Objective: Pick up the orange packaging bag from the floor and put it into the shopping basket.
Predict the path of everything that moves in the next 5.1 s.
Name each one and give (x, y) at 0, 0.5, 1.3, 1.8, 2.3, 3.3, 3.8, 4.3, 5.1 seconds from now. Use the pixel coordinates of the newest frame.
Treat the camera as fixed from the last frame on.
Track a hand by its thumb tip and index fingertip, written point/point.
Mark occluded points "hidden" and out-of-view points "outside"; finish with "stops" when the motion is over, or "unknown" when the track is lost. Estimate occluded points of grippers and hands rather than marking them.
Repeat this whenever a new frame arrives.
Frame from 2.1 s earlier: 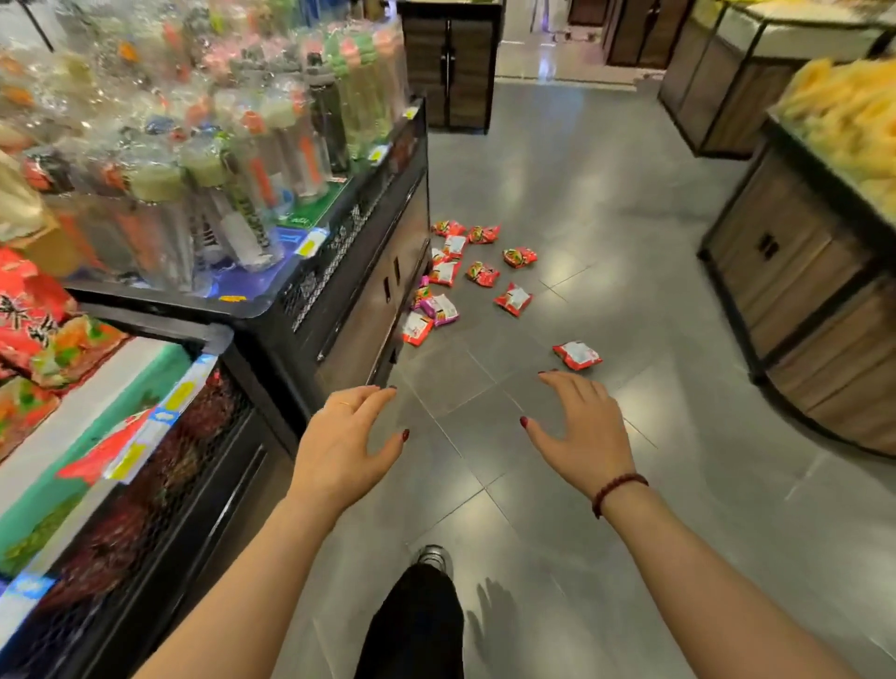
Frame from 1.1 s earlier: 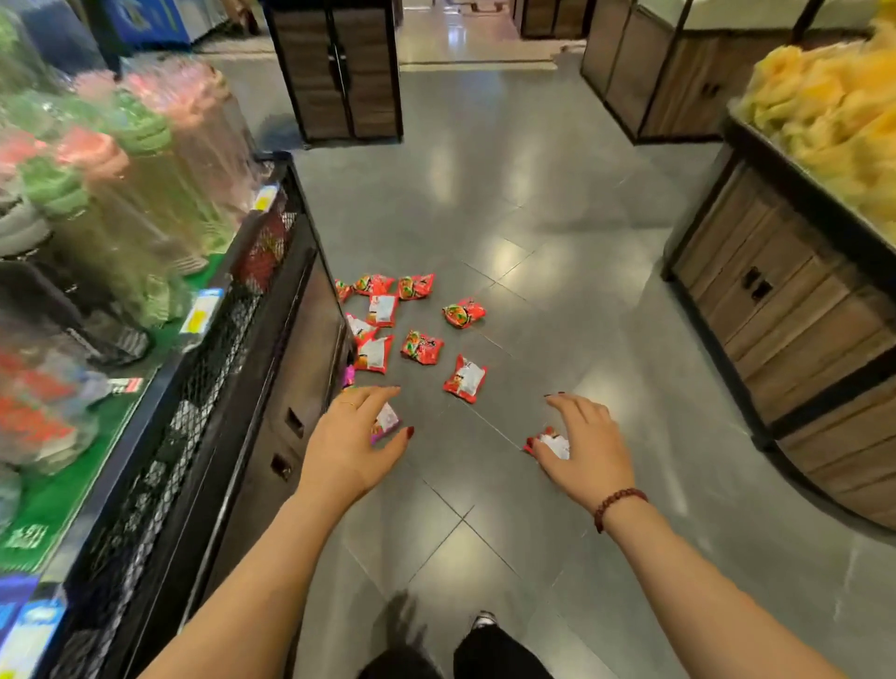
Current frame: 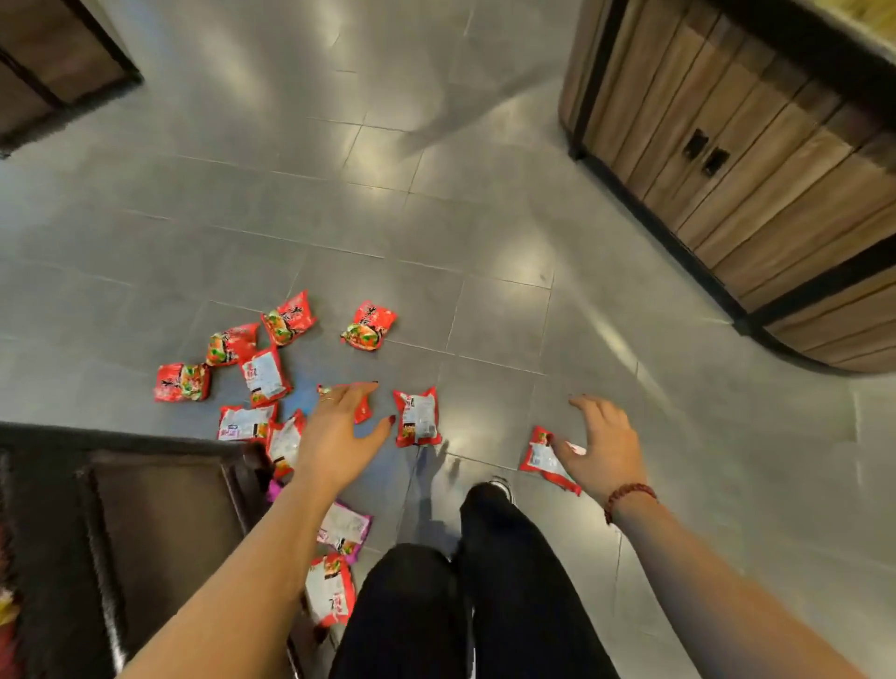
orange-red noodle bag: (553, 461) (553, 461) (560, 452) (562, 441) (820, 537) hidden hidden hidden hidden
orange-red noodle bag: (417, 417) (417, 417) (418, 414) (463, 398) (678, 386) outside hidden hidden hidden
left hand: (386, 423)/(374, 393) (431, 401)/(413, 384) (431, 425)/(421, 397) (471, 411)/(467, 385) (682, 430)/(717, 364) unknown
right hand: (552, 438)/(568, 402) (548, 438)/(572, 433) (537, 450)/(572, 453) (542, 446)/(569, 432) (766, 547)/(840, 536) unknown

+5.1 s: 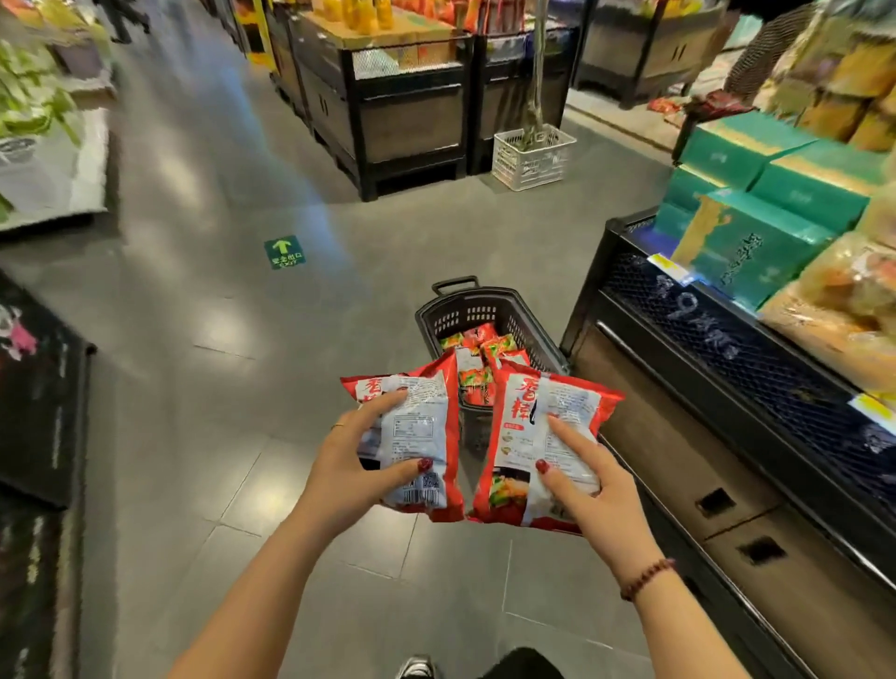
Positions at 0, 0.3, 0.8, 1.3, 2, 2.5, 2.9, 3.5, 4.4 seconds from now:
orange-red noodle bag: (543, 448) (564, 366) (574, 283) (553, 294) (518, 380) (519, 387) (522, 401) (522, 401) hidden
orange-red noodle bag: (407, 441) (450, 366) (474, 298) (477, 310) (483, 405) (479, 402) (483, 411) (483, 411) hidden
left hand: (420, 461)/(404, 399) (461, 370)/(450, 321) (488, 290)/(477, 252) (493, 293)/(477, 269) (497, 387)/(478, 372) (496, 391)/(472, 365) (495, 395)/(476, 371) (496, 375)/(486, 362) (703, 346)/(739, 335)
right hand: (541, 469)/(550, 427) (560, 371)/(568, 340) (571, 280)/(574, 259) (550, 289)/(548, 275) (516, 381)/(509, 362) (518, 392)/(511, 360) (519, 406)/(513, 373) (522, 378)/(520, 355) (738, 393)/(789, 392)

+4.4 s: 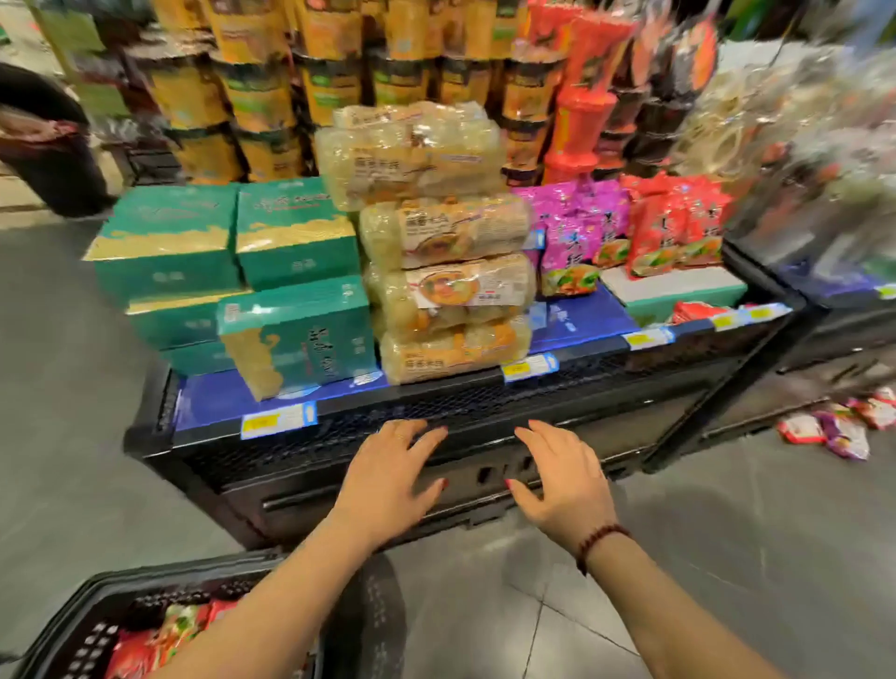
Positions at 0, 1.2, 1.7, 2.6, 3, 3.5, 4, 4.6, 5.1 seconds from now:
left hand: (441, 489)/(439, 437) outside outside outside outside outside outside outside outside
right hand: (511, 493)/(519, 442) outside outside outside outside outside outside outside outside

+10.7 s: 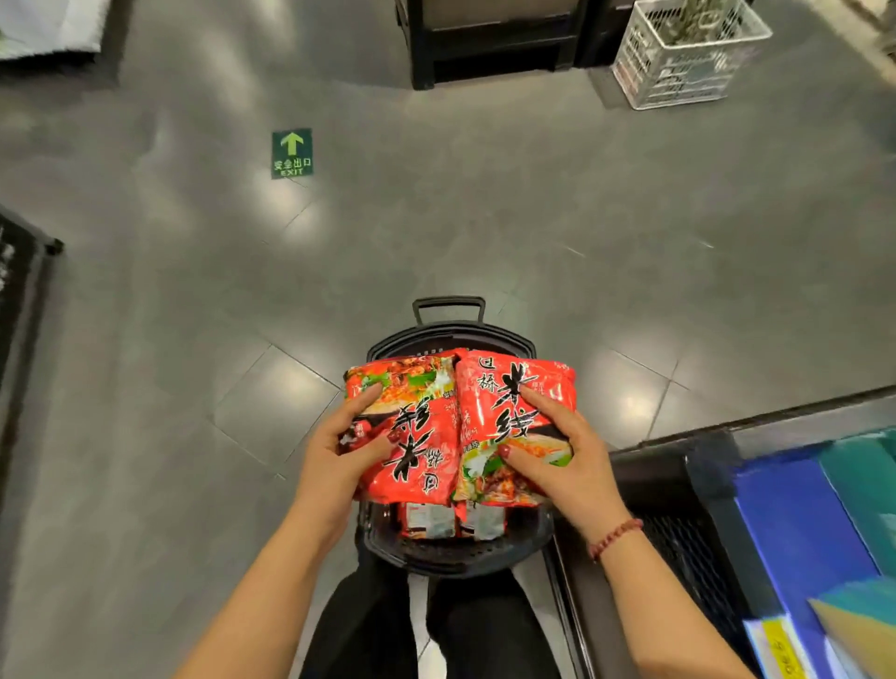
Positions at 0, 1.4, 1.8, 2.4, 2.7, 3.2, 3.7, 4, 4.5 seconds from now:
orange-red noodle bag: (405, 427) (432, 380) (433, 382) (433, 382) (433, 382) (433, 382) hidden hidden hidden
orange-red noodle bag: (514, 427) (472, 384) (474, 385) (474, 385) (474, 385) (474, 385) hidden hidden hidden
left hand: (397, 440)/(381, 387) (439, 390)/(433, 366) (441, 395)/(438, 374) (462, 410)/(483, 390) (539, 555)/(572, 522) outside unknown
right hand: (504, 455)/(519, 395) (463, 395)/(472, 371) (463, 395)/(474, 372) (533, 456)/(568, 433) (574, 634)/(632, 616) outside unknown

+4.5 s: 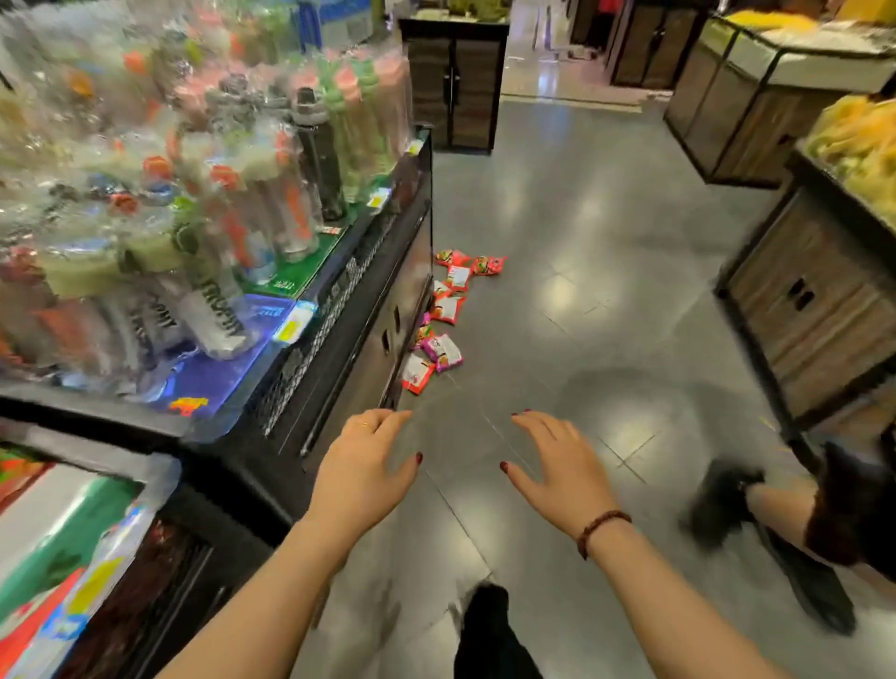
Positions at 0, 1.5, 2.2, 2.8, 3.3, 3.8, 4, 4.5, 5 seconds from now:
orange-red noodle bag: (458, 277) (458, 277) (458, 277) (458, 277) (458, 277) (466, 272) (467, 250) (457, 138) (488, 99)
orange-red noodle bag: (486, 265) (486, 265) (486, 265) (486, 265) (486, 265) (488, 265) (486, 244) (475, 137) (489, 94)
left hand: (418, 458)/(406, 421) (512, 148)/(497, 154) (484, 142)/(473, 136) (470, 202)/(456, 198) (460, 277)/(450, 267) (472, 272)/(459, 272) (473, 249)/(459, 250) (466, 137)/(446, 140) (497, 101)/(476, 97)
right hand: (503, 462)/(513, 418) (552, 153)/(551, 148) (519, 135)/(515, 131) (494, 183)/(488, 182) (491, 261)/(479, 255) (486, 264)/(479, 258) (485, 241)/(478, 236) (478, 138)/(468, 123) (493, 97)/(477, 79)

